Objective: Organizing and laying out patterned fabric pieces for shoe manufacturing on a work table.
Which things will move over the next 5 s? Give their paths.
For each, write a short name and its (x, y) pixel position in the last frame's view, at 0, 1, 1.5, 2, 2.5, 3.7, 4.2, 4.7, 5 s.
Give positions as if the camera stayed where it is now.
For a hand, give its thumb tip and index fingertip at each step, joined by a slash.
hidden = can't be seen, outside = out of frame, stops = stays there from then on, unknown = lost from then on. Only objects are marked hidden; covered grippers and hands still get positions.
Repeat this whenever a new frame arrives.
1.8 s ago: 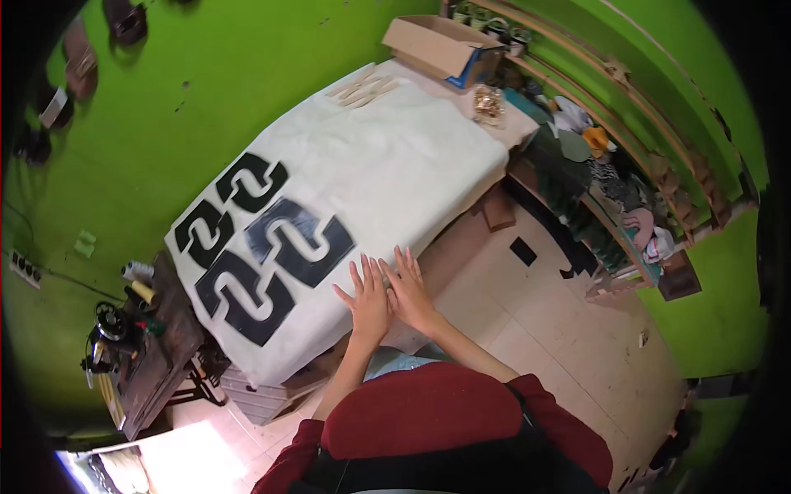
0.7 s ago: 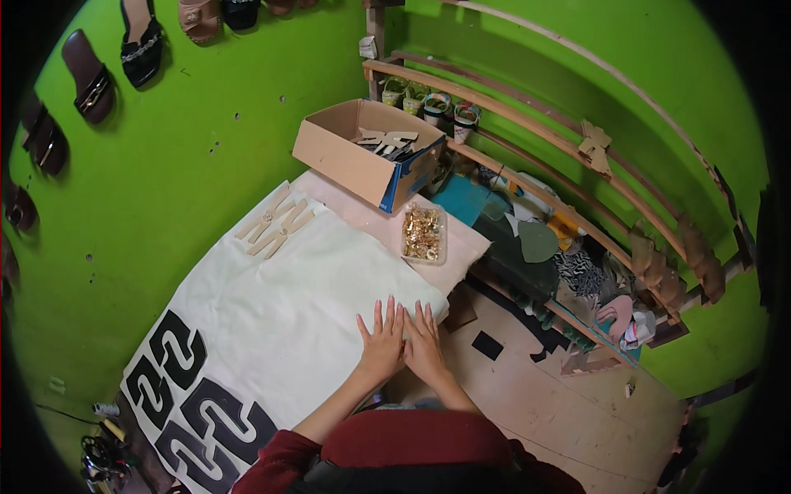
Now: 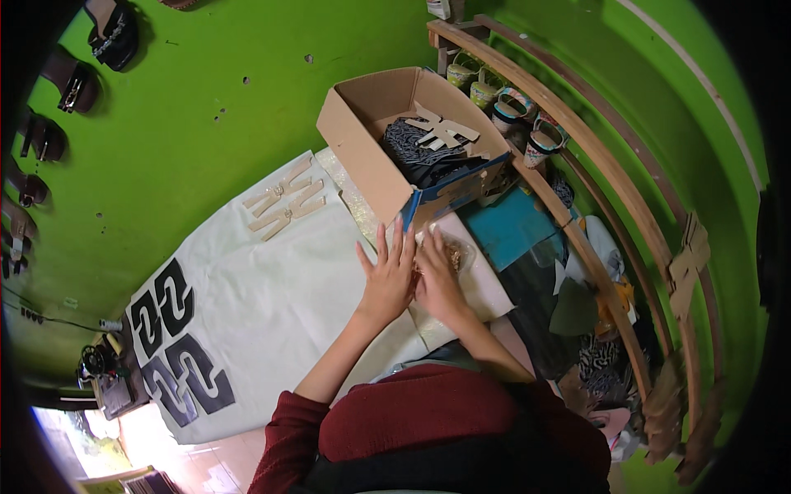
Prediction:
stack of black patterned fabric pieces: (414, 148) (414, 148) (384, 145) (413, 139) (410, 148) (408, 143) (413, 138) (407, 146) (403, 141)
left hand: (412, 273)/(408, 229) (406, 233)/(408, 221) (411, 234)/(414, 219) (411, 212)/(414, 204) stops
right hand: (420, 274)/(415, 236) (440, 163)/(428, 153) (394, 180)/(382, 148) (422, 115)/(430, 120) (402, 141)/(401, 138) (398, 159)/(399, 139) (416, 121)/(405, 104) (413, 161)/(407, 143) (414, 164)/(401, 144)

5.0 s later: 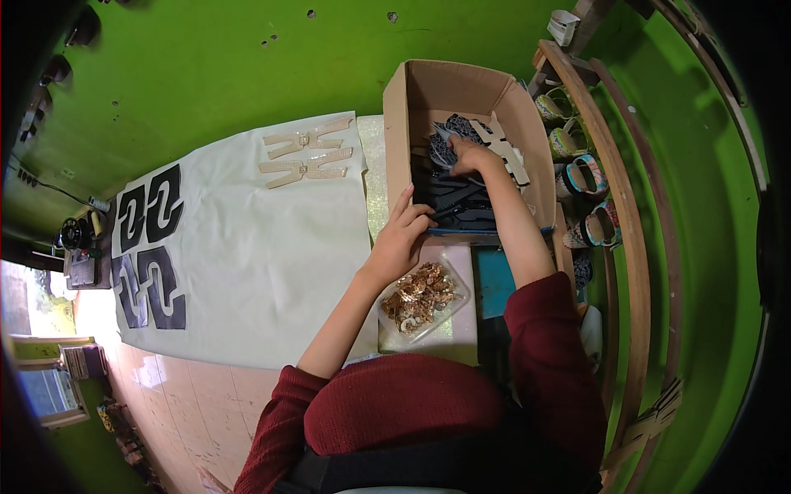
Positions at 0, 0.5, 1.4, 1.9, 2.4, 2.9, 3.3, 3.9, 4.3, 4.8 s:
stack of black patterned fabric pieces: (452, 144) (476, 141) (456, 156) (456, 170) stops
left hand: (424, 235)/(431, 226) (428, 233)/(434, 225) (424, 230)/(431, 221) (432, 241)/(440, 207) (411, 255)/(425, 221) (417, 270)/(430, 236) (392, 264)/(390, 226) (292, 186)/(284, 169) (287, 165)/(280, 156) (292, 160)/(289, 164)
right hand: (453, 174)/(450, 146) (485, 136)/(476, 125) (457, 122)/(453, 120) (466, 211)/(461, 194) (456, 235)/(457, 226) (462, 239)/(463, 231) (427, 228)/(424, 213) (326, 182)/(323, 168) (338, 157)/(343, 146) (341, 160)/(351, 153)

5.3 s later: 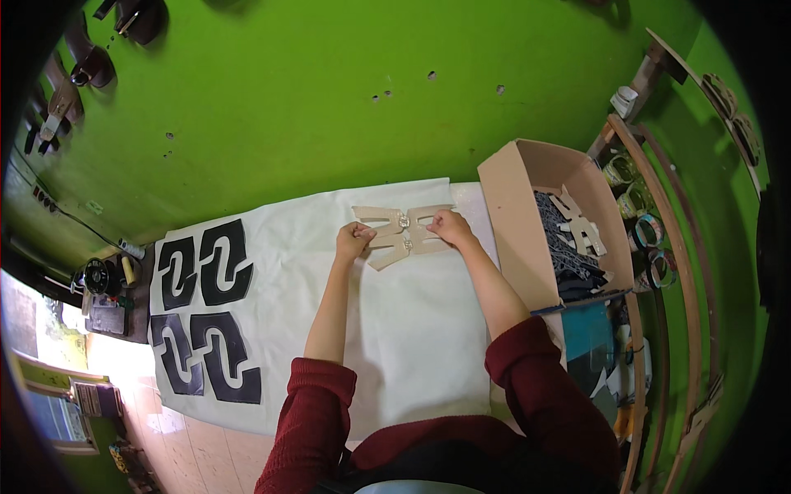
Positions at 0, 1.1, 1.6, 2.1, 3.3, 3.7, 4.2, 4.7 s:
beige sandal straps with buckles: (404, 235) (568, 231) (582, 216) (580, 248) stops
stack of black patterned fabric pieces: (562, 243) (562, 243) (562, 243) (548, 237) (571, 210) (590, 199) (568, 222) (512, 278)
left hand: (375, 233)/(371, 235) (546, 254)/(545, 219) (516, 270)/(520, 232) (513, 270)/(515, 230) (565, 245)/(555, 223) (596, 212)/(559, 189) (549, 198)/(531, 185) (435, 270)/(444, 257)
right hand: (427, 230)/(437, 228) (584, 236)/(582, 235) (556, 221)/(556, 219) (525, 223)/(522, 201) (571, 203)/(562, 189) (562, 235)/(564, 199) (574, 199)/(570, 180) (547, 251)/(537, 216)

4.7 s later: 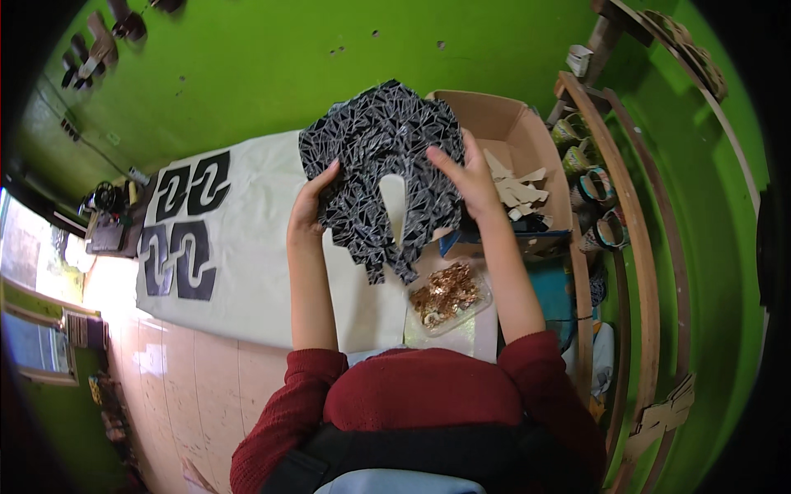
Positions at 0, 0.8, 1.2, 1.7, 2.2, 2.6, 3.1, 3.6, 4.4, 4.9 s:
stack of black patterned fabric pieces: (383, 167) (359, 278) (378, 268) stops
black patterned U-shaped fabric piece: hidden (350, 251) (310, 266) (273, 208) (272, 158) (276, 155) (273, 155) (272, 153) (277, 155) (270, 149)
left hand: (331, 166)/(348, 162) (333, 277)/(331, 264) (283, 273)/(287, 264) (247, 221)/(249, 217) (243, 166)/(245, 167) (251, 165)/(250, 166) (251, 164)/(249, 164) (252, 161)/(251, 149) (273, 165)/(271, 149) (258, 170)/(256, 154)
right hand: (425, 150)/(433, 130) (386, 263)/(401, 233) (328, 262)/(348, 227) (296, 205)/(298, 204) (293, 156)/(299, 154) (294, 153)/(300, 149) (294, 155)/(300, 149) (295, 161)/(296, 149) (275, 164)/(285, 149) (305, 170)/(308, 163)

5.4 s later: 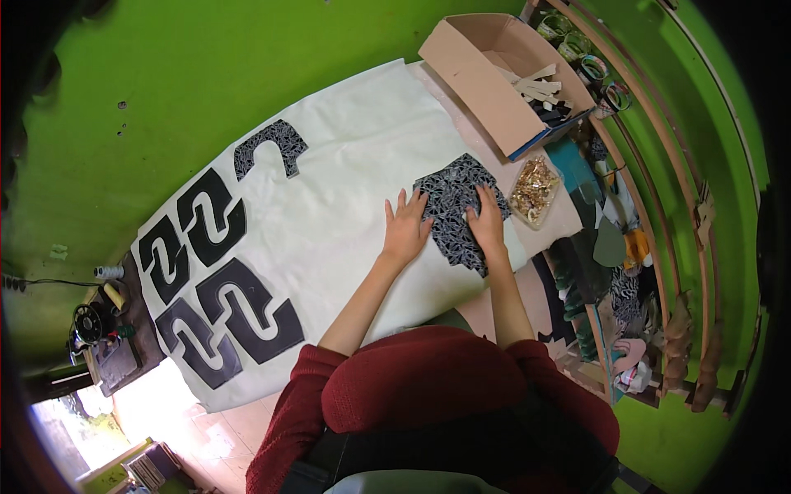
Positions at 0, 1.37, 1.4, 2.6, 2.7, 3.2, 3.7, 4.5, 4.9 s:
black patterned U-shaped fabric piece: (455, 198) (393, 237) (394, 238) (293, 192) stops
left hand: (430, 222)/(423, 194) (363, 234)/(365, 226) (354, 236)/(361, 224) (273, 188)/(255, 188) (273, 190)/(254, 189) (279, 187)/(261, 174) (291, 187)/(275, 173) (286, 190)/(276, 175) (295, 189)/(279, 171)
right hand: (470, 209)/(478, 187) (408, 232)/(395, 217) (406, 236)/(392, 219) (327, 164)/(332, 149) (325, 166)/(330, 150) (327, 167)/(328, 145) (313, 183)/(314, 157) (315, 181)/(316, 157) (403, 174)/(397, 163)

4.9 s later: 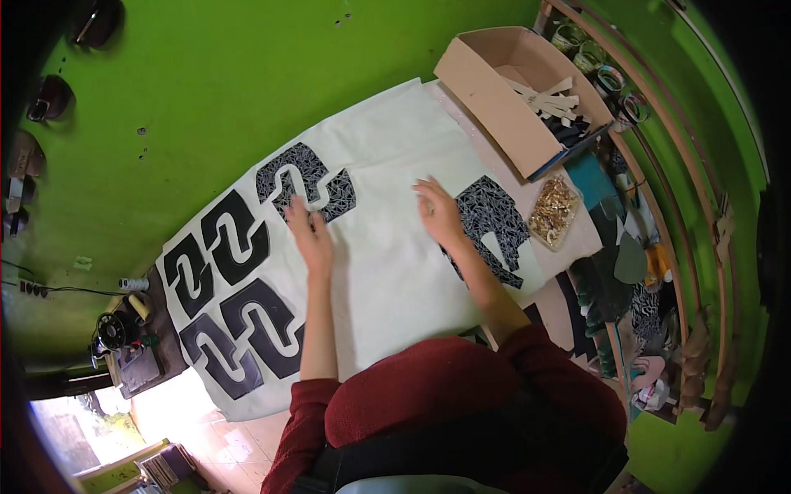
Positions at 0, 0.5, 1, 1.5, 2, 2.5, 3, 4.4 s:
black patterned U-shaped fabric piece: hidden hidden (464, 208) (467, 213) (481, 221) (462, 233) (345, 267) (347, 235)
left hand: (316, 215)/(299, 197) (447, 237)/(424, 208) (449, 241)/(436, 216) (460, 230)/(453, 213) (479, 250)/(463, 223) (440, 239)/(444, 243) (316, 288)/(323, 287) (330, 259)/(320, 242)
right hand: (421, 199)/(416, 188) (480, 212)/(491, 181) (482, 207)/(489, 180) (485, 214)/(474, 187) (501, 214)/(503, 205) (491, 239)/(491, 220) (372, 253)/(371, 252) (366, 228)/(363, 215)

